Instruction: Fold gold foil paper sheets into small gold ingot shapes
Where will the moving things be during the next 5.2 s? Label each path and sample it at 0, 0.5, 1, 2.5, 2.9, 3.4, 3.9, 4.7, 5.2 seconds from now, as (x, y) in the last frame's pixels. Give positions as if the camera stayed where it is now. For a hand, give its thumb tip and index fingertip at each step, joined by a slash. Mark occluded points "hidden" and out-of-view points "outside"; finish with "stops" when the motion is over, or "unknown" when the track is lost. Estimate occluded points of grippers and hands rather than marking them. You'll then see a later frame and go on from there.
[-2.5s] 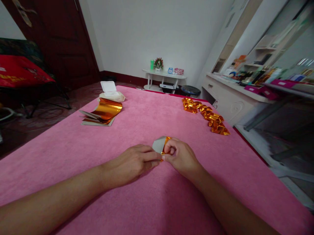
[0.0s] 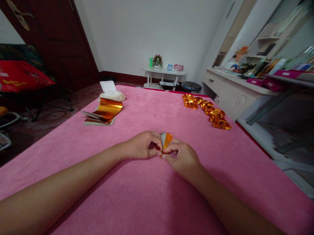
left hand: (161, 154)/(163, 155) (164, 157)/(161, 149) (161, 157)/(156, 141) (162, 150)/(164, 153) (161, 150)/(164, 155) (158, 163)/(165, 154) (160, 154)/(164, 158) (162, 153)/(165, 156) (163, 152)/(164, 157)
right hand: (164, 155)/(162, 155) (164, 155)/(163, 155) (164, 155)/(166, 152) (169, 153)/(167, 148) (169, 153)/(167, 153) (169, 152)/(166, 155) stops

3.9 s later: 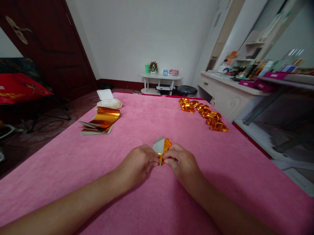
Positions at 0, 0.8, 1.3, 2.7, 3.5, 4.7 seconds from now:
gold foil paper ingot: (162, 149) (163, 149) (163, 149) (159, 150) (169, 156) (170, 156)
left hand: (159, 162)/(163, 165) (160, 160)/(163, 163) (161, 160)/(163, 164) (144, 143)/(155, 141) (155, 165)/(168, 164) (161, 165)/(168, 162)
right hand: (168, 159)/(163, 162) (168, 160)/(163, 161) (167, 159)/(163, 162) (167, 164)/(163, 162) (185, 161)/(180, 163) (183, 165)/(177, 163)

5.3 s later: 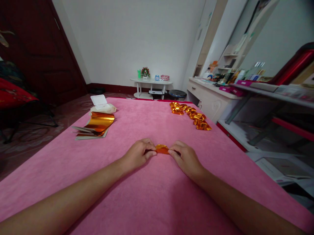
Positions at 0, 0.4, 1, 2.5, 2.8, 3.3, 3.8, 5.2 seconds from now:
gold foil paper ingot: (162, 149) (161, 148) (161, 148) (154, 138) (153, 138) (153, 139) (151, 139) (157, 141)
left hand: (156, 153)/(157, 156) (154, 147)/(154, 151) (156, 148)/(152, 149) (156, 140)/(156, 141) (156, 139)/(156, 139) (156, 139)/(155, 141) (156, 140)/(156, 139) (158, 143)/(156, 140)
right hand: (171, 150)/(170, 155) (170, 148)/(170, 153) (171, 149)/(172, 152) (160, 140)/(162, 139) (160, 140)/(162, 140) (160, 140)/(162, 140) (160, 141)/(161, 144) (160, 138)/(158, 139)

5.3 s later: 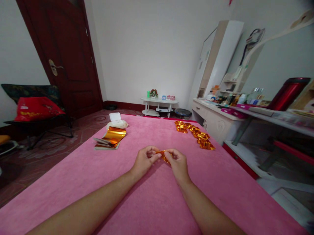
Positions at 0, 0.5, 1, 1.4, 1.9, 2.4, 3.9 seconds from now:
gold foil paper ingot: (163, 155) (163, 157) (164, 157) (162, 159) (162, 162) (161, 157) (160, 157)
left hand: (162, 155)/(160, 153) (162, 155)/(162, 155) (160, 153)/(160, 154) (162, 157)/(163, 160) (162, 158)/(160, 167) (160, 153)/(159, 161) (159, 150)/(157, 158)
right hand: (166, 152)/(164, 153) (165, 153)/(163, 153) (166, 153)/(164, 153) (164, 155)/(163, 157) (164, 156)/(161, 160) (166, 154)/(163, 156) (165, 153)/(164, 159)

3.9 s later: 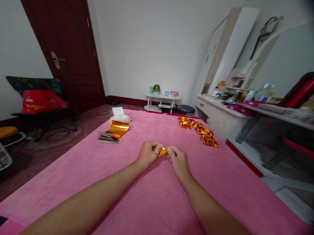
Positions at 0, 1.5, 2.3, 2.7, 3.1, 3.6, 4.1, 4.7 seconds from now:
gold foil paper ingot: (163, 152) (168, 147) (165, 150) (165, 150) (164, 150) (164, 151) stops
left hand: (162, 145)/(160, 153) (149, 136)/(145, 144) (162, 153)/(163, 148) (156, 151)/(163, 148) (160, 154)/(164, 148) (160, 154)/(165, 150) (157, 152)/(163, 150) (158, 151)/(162, 153)
right hand: (169, 148)/(167, 154) (176, 147)/(175, 158) (167, 152)/(167, 146) (166, 153)/(165, 147) (165, 152)/(165, 148) (166, 153)/(165, 148) (164, 154)/(163, 149) (167, 153)/(169, 153)

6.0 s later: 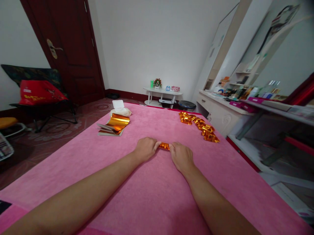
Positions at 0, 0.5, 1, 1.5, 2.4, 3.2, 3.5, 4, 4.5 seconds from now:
gold foil paper ingot: (164, 146) (164, 145) (164, 143) (165, 143) (166, 143) (166, 143) (166, 142) (167, 141) (166, 139)
left hand: (161, 142)/(156, 147) (161, 139)/(157, 146) (161, 137)/(159, 145) (162, 137)/(161, 148) (163, 137)/(161, 148) (160, 135)/(160, 146) (158, 137)/(158, 134) (160, 135)/(161, 135) (162, 133)/(159, 140)
right hand: (172, 145)/(172, 149) (171, 143)/(172, 148) (172, 142)/(172, 146) (173, 142)/(172, 147) (173, 141)/(171, 146) (177, 139)/(172, 145) (178, 140)/(177, 136) (177, 140)/(175, 134) (174, 143)/(170, 138)

